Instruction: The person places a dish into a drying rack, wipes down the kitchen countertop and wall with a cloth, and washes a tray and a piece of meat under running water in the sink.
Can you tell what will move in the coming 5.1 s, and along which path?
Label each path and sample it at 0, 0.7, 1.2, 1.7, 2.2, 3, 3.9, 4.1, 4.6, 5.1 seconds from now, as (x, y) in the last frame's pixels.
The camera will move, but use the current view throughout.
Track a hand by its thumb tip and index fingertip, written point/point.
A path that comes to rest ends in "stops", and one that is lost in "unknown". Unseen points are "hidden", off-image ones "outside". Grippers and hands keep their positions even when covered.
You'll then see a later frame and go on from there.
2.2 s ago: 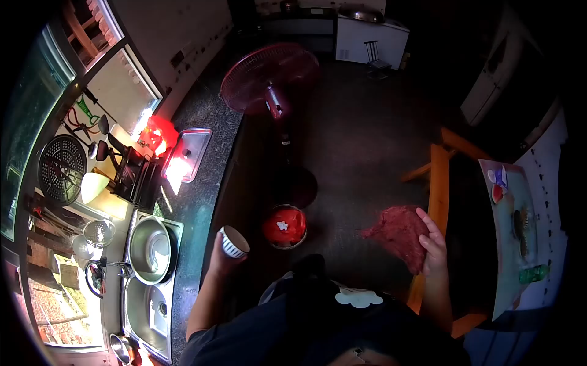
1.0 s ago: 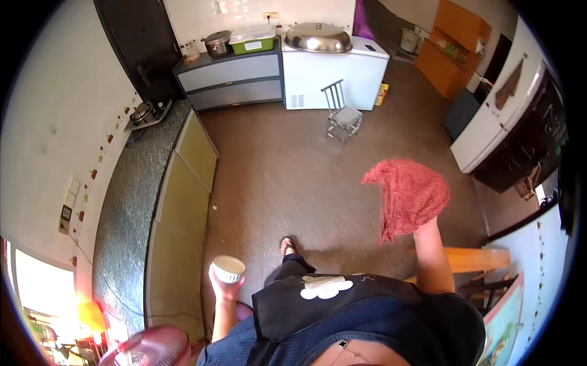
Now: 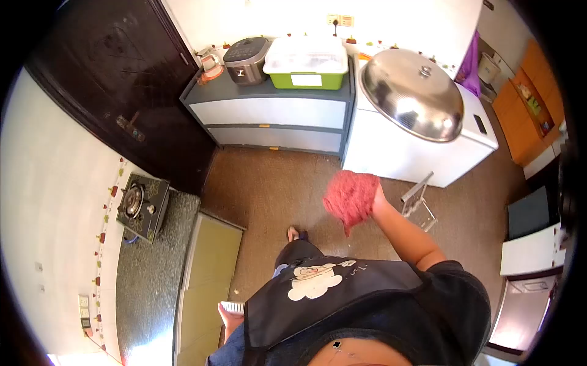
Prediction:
red cleaning cloth: (350, 198) (310, 80) (316, 25) (327, 26) (303, 39) (189, 162) (145, 254) (137, 255) (153, 295) (150, 257)
small white striped bowl: (233, 308) (228, 117) (289, 39) (304, 54) hidden hidden hidden hidden hidden hidden
translucent dish rack lid: (305, 56) (301, 48) (297, 12) (299, 17) (285, 27) (258, 61) stops
left hand: (219, 302)/(234, 297) (226, 108)/(222, 114) (292, 45)/(286, 34) (309, 56)/(303, 52) (250, 88)/(246, 83) (264, 274)/(259, 282) (223, 330)/(220, 334) (233, 353)/(231, 356) outside outside
right hand: (366, 174)/(351, 173) (317, 68)/(310, 67) (316, 21)/(313, 22) (328, 19)/(327, 21) (302, 34)/(297, 37) (183, 161)/(187, 168) (143, 265)/(143, 248) (129, 263)/(138, 255) (160, 304)/(155, 295) (142, 262)/(148, 249)

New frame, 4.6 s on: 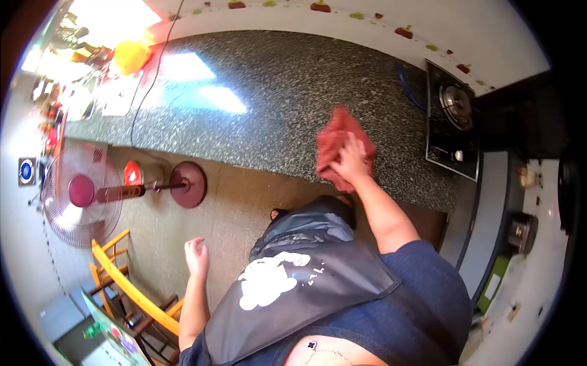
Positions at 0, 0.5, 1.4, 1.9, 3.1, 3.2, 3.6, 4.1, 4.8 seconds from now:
red cleaning cloth: (341, 146) (396, 142) (408, 77) (349, 53) (323, 63) (306, 56) (292, 52) (306, 86) (315, 52)
left hand: (204, 247)/(202, 241) (198, 254)/(196, 251) (192, 154)/(196, 150) (198, 136)/(201, 134) (221, 108)/(221, 101) (250, 90)/(252, 70) (268, 48)/(272, 39) (245, 109)/(251, 100) (163, 179)/(164, 176)
right hand: (331, 164)/(340, 149) (386, 122)/(404, 136) (410, 65)/(428, 68) (338, 68)/(335, 52) (325, 71)/(329, 63) (310, 69)/(314, 60) (325, 55)/(328, 43) (319, 117)/(328, 112) (299, 41)/(316, 38)

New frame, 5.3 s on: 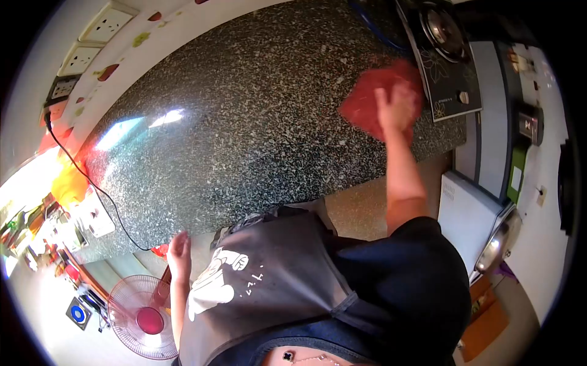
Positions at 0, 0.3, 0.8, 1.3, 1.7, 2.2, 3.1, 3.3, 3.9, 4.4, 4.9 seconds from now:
red cleaning cloth: (381, 99) (272, 100) (411, 132) (403, 126) (352, 55) (359, 60) (350, 14) (368, 29) (184, 70) (83, 153) (97, 168)
left hand: (187, 241)/(185, 234) (190, 237)/(190, 230) (193, 238)/(191, 229) (179, 254)/(178, 246) (202, 253)/(200, 245) (197, 250)/(194, 243) (206, 238)/(204, 230) (203, 241)/(200, 234) (226, 270)/(230, 273) (222, 282)/(224, 283) (231, 278)/(234, 279)
right hand: (376, 92)/(398, 80) (242, 118)/(246, 90) (412, 120)/(431, 122) (399, 119)/(421, 114) (323, 48)/(344, 23) (349, 66)/(366, 46) outside (356, 40)/(369, 21) (167, 83)/(164, 68) (83, 161)/(75, 158) (101, 178)/(93, 176)

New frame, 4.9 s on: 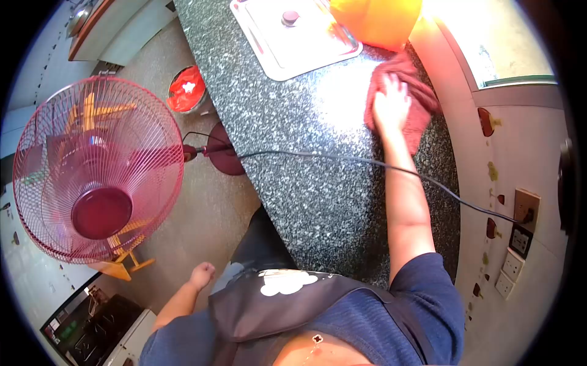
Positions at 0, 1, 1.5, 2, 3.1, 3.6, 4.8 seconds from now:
red cleaning cloth: (402, 101) (215, 41) (289, 188) (226, 59) (286, 127) (382, 132) (424, 203)
black fan power cord: (358, 159) (358, 159) (358, 159) (358, 159) (372, 153) (389, 101) (385, 119)
left hand: (213, 268)/(214, 271) (208, 293)/(209, 297) (205, 283)/(207, 286) (200, 270)/(202, 273) (273, 174)/(269, 171) (280, 94)/(272, 93) (300, 87)/(292, 85)
right hand: (381, 94)/(386, 75) (201, 53)/(195, 41) (278, 219)/(273, 194) (199, 68)/(206, 41) (261, 162)/(263, 138) (354, 129)/(365, 116) (417, 205)/(429, 193)

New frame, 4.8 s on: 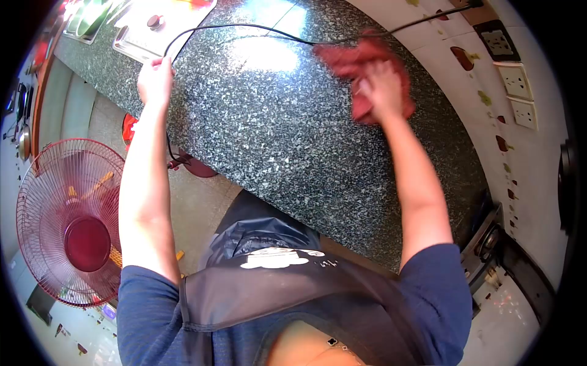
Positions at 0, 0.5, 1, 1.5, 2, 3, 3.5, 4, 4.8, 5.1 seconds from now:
red cleaning cloth: (369, 75) (287, 164) (414, 87) (372, 151) (364, 180) (399, 219) (447, 192) (464, 198) (465, 209) (473, 202)
black fan power cord: (275, 31) (288, 67) (282, 55) stops
left hand: (168, 58)/(166, 62) (201, 80)/(189, 67) (231, 154)/(215, 126) (225, 190)/(212, 162) (237, 200)/(228, 170) (307, 193)/(308, 161) (351, 225)/(356, 199) (364, 233)/(372, 208) (394, 227)/(403, 201) (411, 222)/(421, 195)
right hand: (363, 81)/(367, 63) (265, 198)/(267, 170) (395, 81)/(412, 68) (365, 163)/(367, 144) (336, 203)/(343, 182) (390, 228)/(403, 211) (431, 198)/(446, 186) (463, 189)/(476, 186) (459, 199)/(474, 197) (467, 202)/(481, 197)

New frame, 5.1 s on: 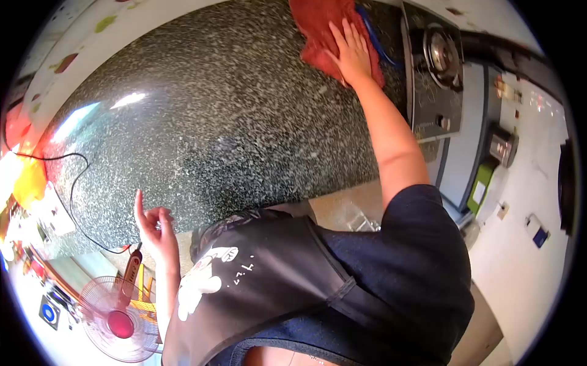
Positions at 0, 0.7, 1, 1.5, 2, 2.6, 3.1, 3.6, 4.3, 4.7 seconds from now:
red cleaning cloth: (335, 38) (344, 162) (425, 147) (423, 150) (336, 74) outside outside (236, 8) hidden hidden
left hand: (163, 211)/(138, 193) (178, 219)/(156, 197) (196, 224)/(181, 200) (175, 251)/(156, 231) (173, 265)/(156, 252) (193, 292)/(183, 285) (180, 274)/(173, 265) (172, 256)/(166, 248) (161, 234)/(158, 226) (164, 234)/(161, 226)
right hand: (326, 45)/(338, 21) (344, 174)/(355, 155) (424, 132)/(437, 134) (417, 139)/(427, 135) (324, 64)/(332, 55) unknown

